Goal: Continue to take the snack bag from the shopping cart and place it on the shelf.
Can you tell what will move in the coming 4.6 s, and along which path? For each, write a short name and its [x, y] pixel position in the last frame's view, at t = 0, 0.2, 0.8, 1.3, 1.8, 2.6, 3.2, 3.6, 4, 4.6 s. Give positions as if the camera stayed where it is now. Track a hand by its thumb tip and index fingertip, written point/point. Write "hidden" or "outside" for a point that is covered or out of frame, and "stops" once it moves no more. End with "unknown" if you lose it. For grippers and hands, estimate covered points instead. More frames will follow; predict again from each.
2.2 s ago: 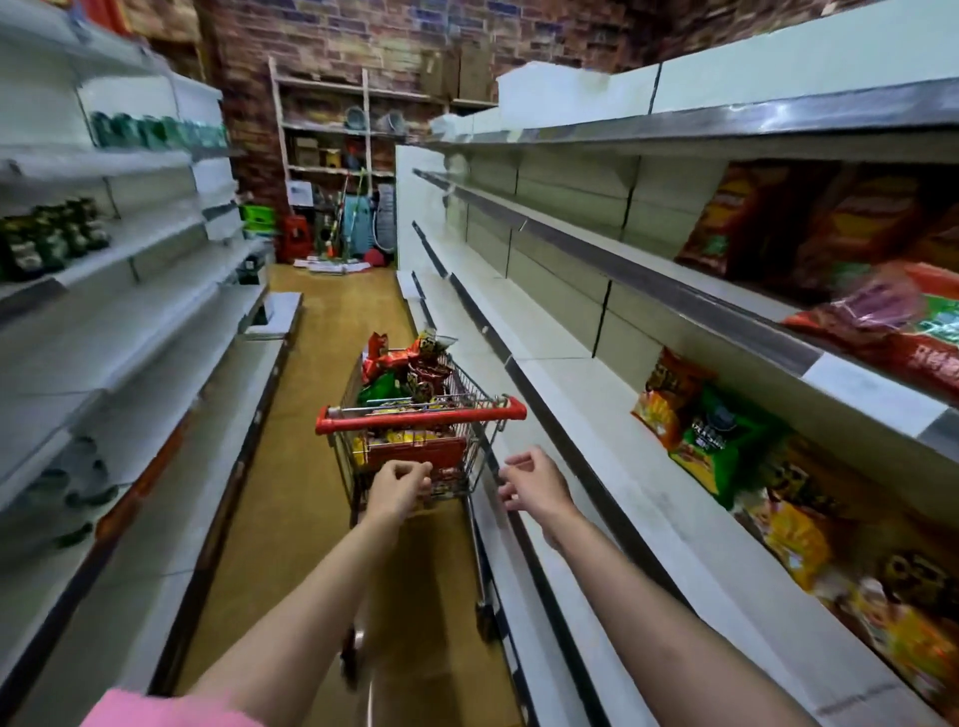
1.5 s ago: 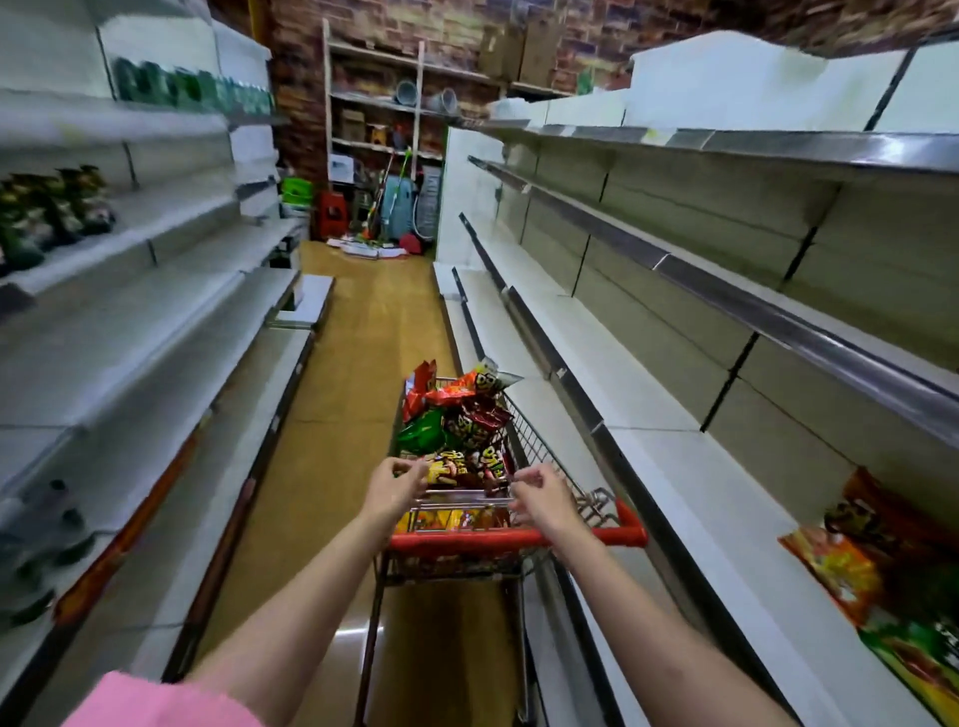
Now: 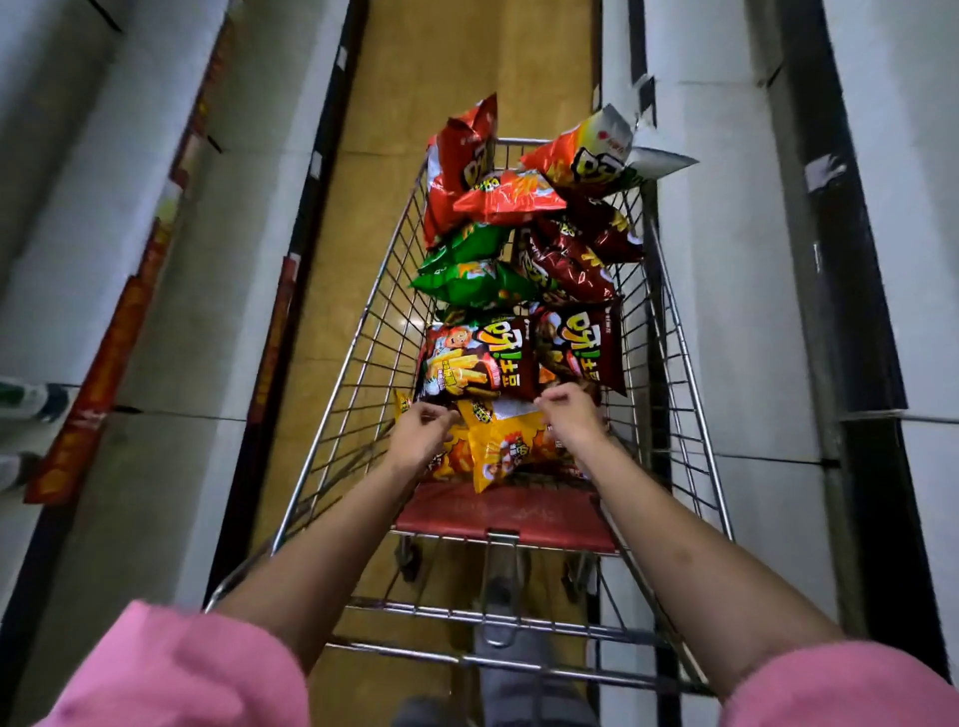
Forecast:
dark brown potato-stick snack bag: [478, 358] [476, 359] [456, 425] [432, 431] [436, 433] [323, 340] outside hidden hidden hidden
yellow potato-stick snack bag: [503, 441] [503, 441] [503, 441] [502, 436] [501, 428] [532, 329] [332, 275] [244, 306] hidden hidden
left hand: [454, 412]/[450, 418] [441, 411]/[440, 419] [465, 406]/[450, 371] [439, 400]/[429, 406] [438, 400]/[428, 408] [305, 257]/[349, 319] outside unknown
right hand: [535, 400]/[538, 400] [506, 382]/[538, 381] [499, 405]/[497, 389] [510, 436]/[517, 398] [510, 444]/[514, 394] [585, 304]/[510, 317] [408, 180]/[267, 233] unknown

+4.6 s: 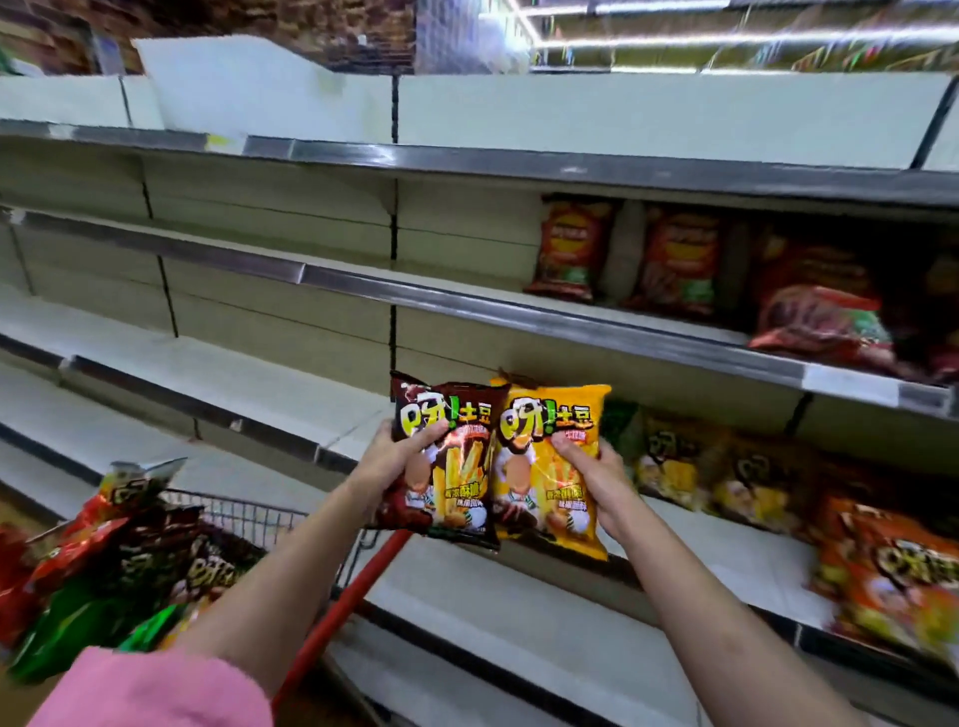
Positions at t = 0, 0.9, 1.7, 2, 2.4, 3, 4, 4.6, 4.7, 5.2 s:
dark brown potato-stick snack bag: [444, 460] [886, 655] [793, 664] [673, 570] [620, 461] [631, 443] outside outside outside outside
yellow potato-stick snack bag: [548, 466] [950, 672] [865, 680] [747, 606] [688, 517] [675, 497] [700, 508] stops
left hand: [449, 423]/[420, 424] [819, 562]/[745, 526] [748, 589]/[690, 569] [647, 539]/[614, 533] [607, 460]/[586, 468] [612, 445]/[597, 440] outside outside outside outside
right hand: [546, 438]/[556, 436] outside [872, 641]/[875, 631] [752, 571]/[756, 574] [699, 493]/[705, 502] [690, 492]/[704, 493] outside outside outside outside

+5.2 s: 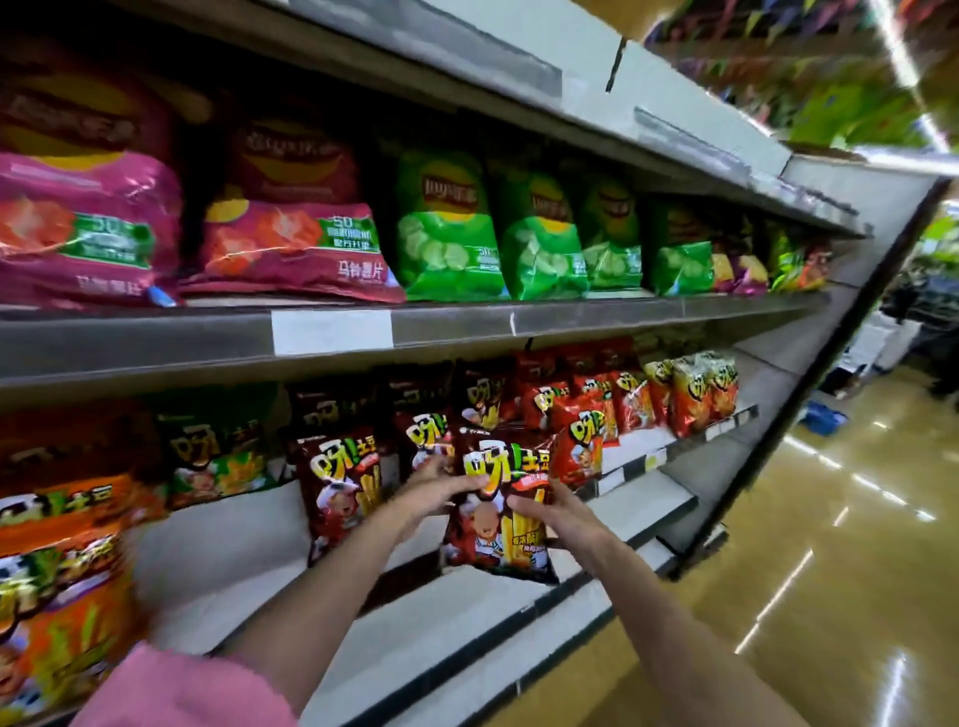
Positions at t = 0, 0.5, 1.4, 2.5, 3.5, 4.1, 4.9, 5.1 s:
dark brown potato-stick snack bag: [503, 504] [507, 476] [553, 403] [569, 454] hidden hidden hidden hidden
left hand: [499, 475]/[465, 459] [503, 466]/[470, 443] [520, 421]/[486, 418] outside unknown
right hand: [505, 500]/[522, 483] [514, 489]/[537, 472] [522, 447]/[517, 422] outside/[220, 660] unknown

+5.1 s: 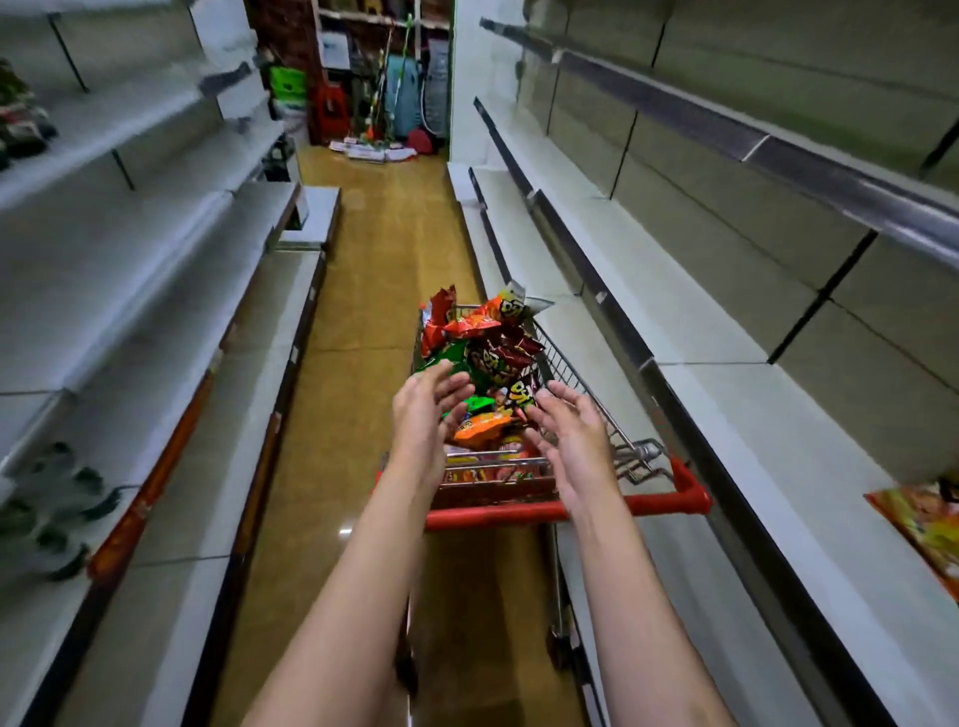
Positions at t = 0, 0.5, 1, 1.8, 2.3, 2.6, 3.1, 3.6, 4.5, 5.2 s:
red potato-stick snack bag: [472, 324] [472, 324] [472, 324] [480, 321] [477, 333] [476, 332] [466, 304] [449, 275] [441, 250] [492, 246]
white and orange potato-stick snack bag: [505, 306] [505, 306] [505, 306] [504, 302] [498, 310] [499, 309] [509, 281] [527, 282] [518, 271] [556, 287]
left hand: [447, 364]/[455, 365] [476, 311]/[483, 313] [490, 284]/[494, 285] [489, 314]/[481, 308] [475, 338]/[472, 305] [471, 330]/[471, 305] [463, 294]/[451, 281] [447, 236]/[414, 227] [468, 171]/[421, 182] [530, 201]/[502, 188]
right hand: [541, 392]/[544, 382] [535, 331]/[540, 325] [523, 289]/[527, 284] [514, 295]/[522, 282] [510, 309]/[518, 280] [514, 301]/[518, 283] [520, 266]/[531, 249] [523, 258]/[533, 237] [503, 228]/[504, 213] [534, 220]/[574, 158]

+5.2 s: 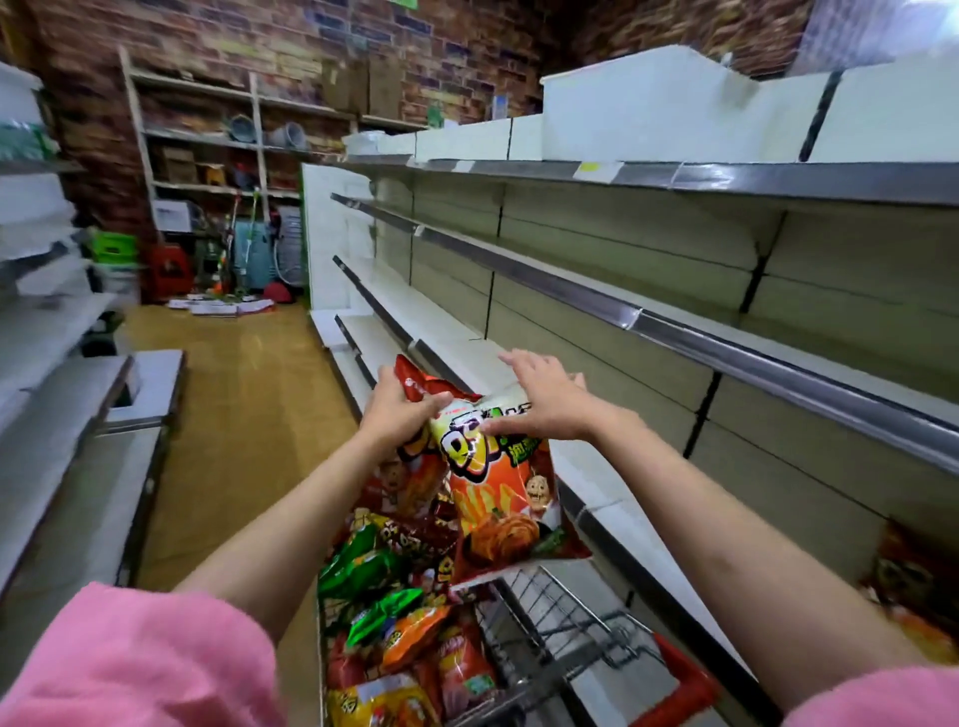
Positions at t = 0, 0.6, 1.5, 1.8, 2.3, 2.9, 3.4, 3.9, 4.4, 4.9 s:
red potato-stick snack bag: [415, 442] [535, 508] outside outside hidden hidden hidden hidden hidden hidden
white and orange potato-stick snack bag: [502, 483] [667, 542] outside hidden hidden hidden hidden hidden hidden hidden
left hand: [457, 397]/[419, 382] [578, 409]/[502, 431] outside outside unknown
right hand: [475, 426]/[495, 352] [664, 528]/[697, 486] outside unknown

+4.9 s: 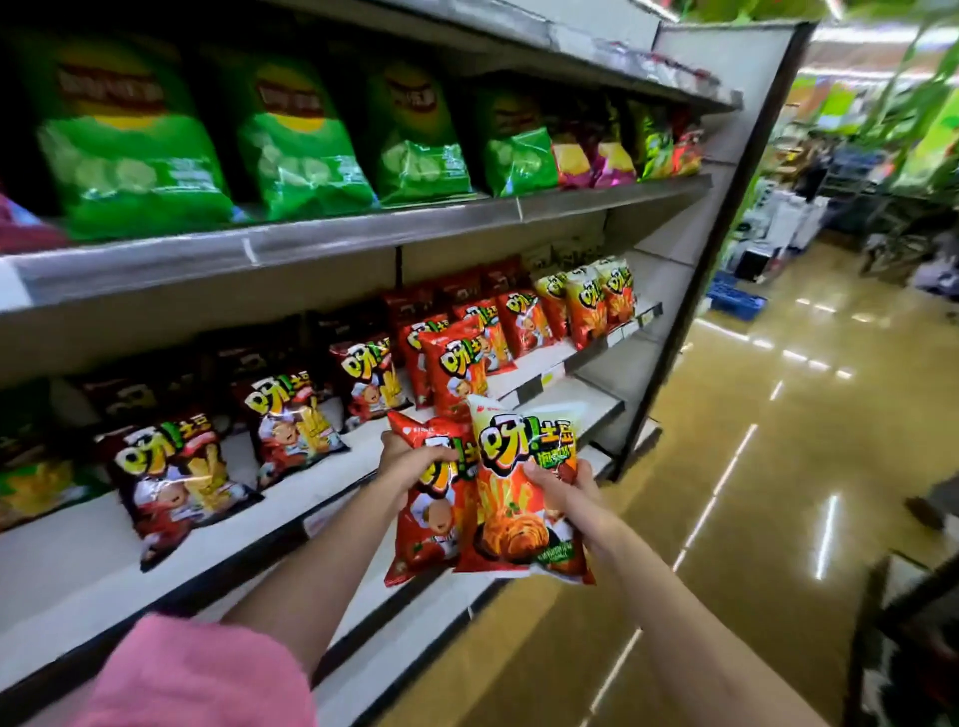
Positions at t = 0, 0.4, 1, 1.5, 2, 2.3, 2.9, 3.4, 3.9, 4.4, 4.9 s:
red potato-stick snack bag: [432, 498] [539, 429] [553, 387] [513, 335] [512, 348] [522, 340] stops
white and orange potato-stick snack bag: [526, 490] [653, 417] [654, 361] [603, 303] [586, 315] [590, 303] [662, 287] [704, 279] [658, 265] [644, 278] [665, 268]
left hand: [461, 449]/[412, 436] [594, 381]/[522, 367] [584, 348]/[532, 339] [529, 311]/[477, 311] [533, 317]/[474, 329] [530, 305]/[480, 320] [640, 263]/[625, 279] [699, 271]/[683, 275] [658, 265]/[637, 263] [644, 277]/[624, 277] [659, 278]/[650, 277]
right hand: [524, 468]/[549, 463] [658, 394]/[659, 397] [660, 345]/[663, 347] [608, 282]/[609, 287] [591, 298]/[589, 299] [594, 285]/[585, 289] [674, 267]/[657, 269] [712, 268]/[697, 275] [666, 265]/[664, 258] [653, 279]/[653, 274] [673, 270]/[674, 264]

